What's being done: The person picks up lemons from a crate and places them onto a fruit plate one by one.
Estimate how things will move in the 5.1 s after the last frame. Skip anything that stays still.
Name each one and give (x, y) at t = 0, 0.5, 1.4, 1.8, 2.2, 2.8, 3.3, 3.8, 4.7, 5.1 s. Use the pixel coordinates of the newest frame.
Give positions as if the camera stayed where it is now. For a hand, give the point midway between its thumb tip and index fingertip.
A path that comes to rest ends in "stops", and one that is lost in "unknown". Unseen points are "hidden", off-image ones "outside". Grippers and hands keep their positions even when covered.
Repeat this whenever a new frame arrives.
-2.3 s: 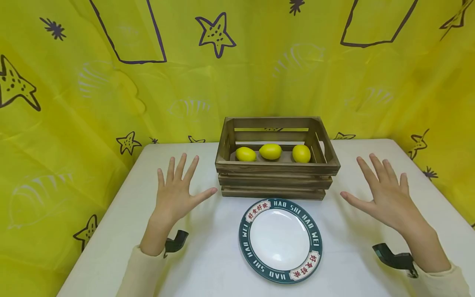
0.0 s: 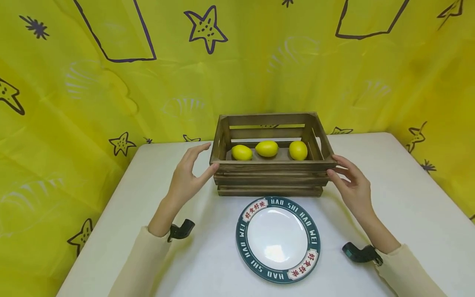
left hand: (216, 155) (222, 152) (235, 141) (238, 137) (245, 134) (247, 128) (251, 124) (254, 116) (264, 110) (269, 108)

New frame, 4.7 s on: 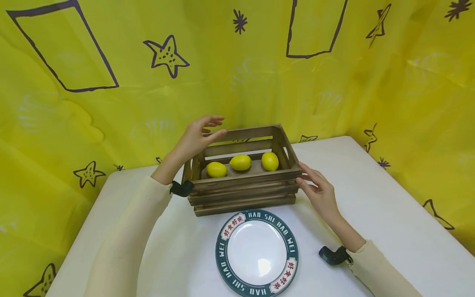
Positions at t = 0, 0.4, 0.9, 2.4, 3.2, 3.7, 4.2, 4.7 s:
left hand: (228, 126) (233, 123) (241, 123) (268, 120) (280, 133) (283, 136) (282, 142) (279, 152)

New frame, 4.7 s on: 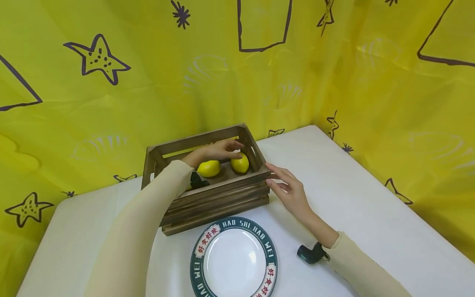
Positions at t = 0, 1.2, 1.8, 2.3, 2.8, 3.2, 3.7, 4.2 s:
yellow lemon: (240, 163) (240, 166) (237, 171) (237, 171) (239, 167) (239, 161) (238, 156) (235, 153)
left hand: (245, 151) (240, 162) (243, 170) (244, 169) (245, 165) (244, 158) (243, 155) (242, 152)

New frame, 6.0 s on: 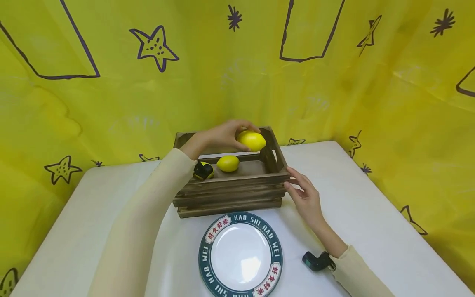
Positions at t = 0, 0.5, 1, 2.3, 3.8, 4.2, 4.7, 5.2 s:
yellow lemon: (252, 141) (252, 149) (255, 159) (264, 189) (255, 226) (253, 230) stops
left hand: (258, 142) (260, 149) (261, 160) (269, 192) (261, 228) (260, 232) (261, 230) (259, 226)

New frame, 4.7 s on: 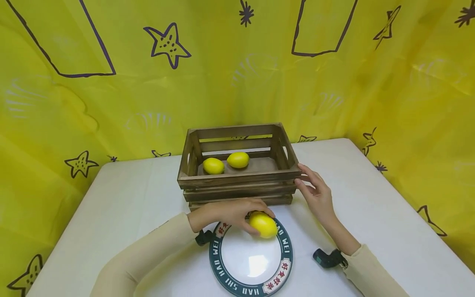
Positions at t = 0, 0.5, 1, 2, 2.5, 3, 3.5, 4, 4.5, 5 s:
left hand: (270, 226) (269, 222) (265, 217) (259, 213) (266, 200) (272, 180) (271, 157) (271, 138) (266, 129) (260, 128)

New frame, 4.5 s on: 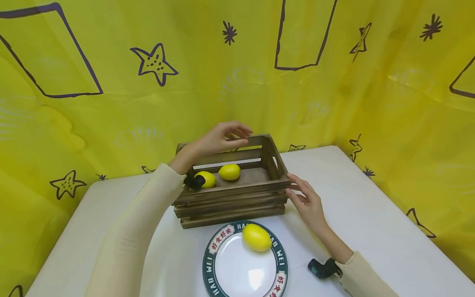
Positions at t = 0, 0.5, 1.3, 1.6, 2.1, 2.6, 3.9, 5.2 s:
left hand: (253, 139) (248, 139) (251, 149) (246, 157) (242, 164) (239, 168) (238, 177) (245, 165)

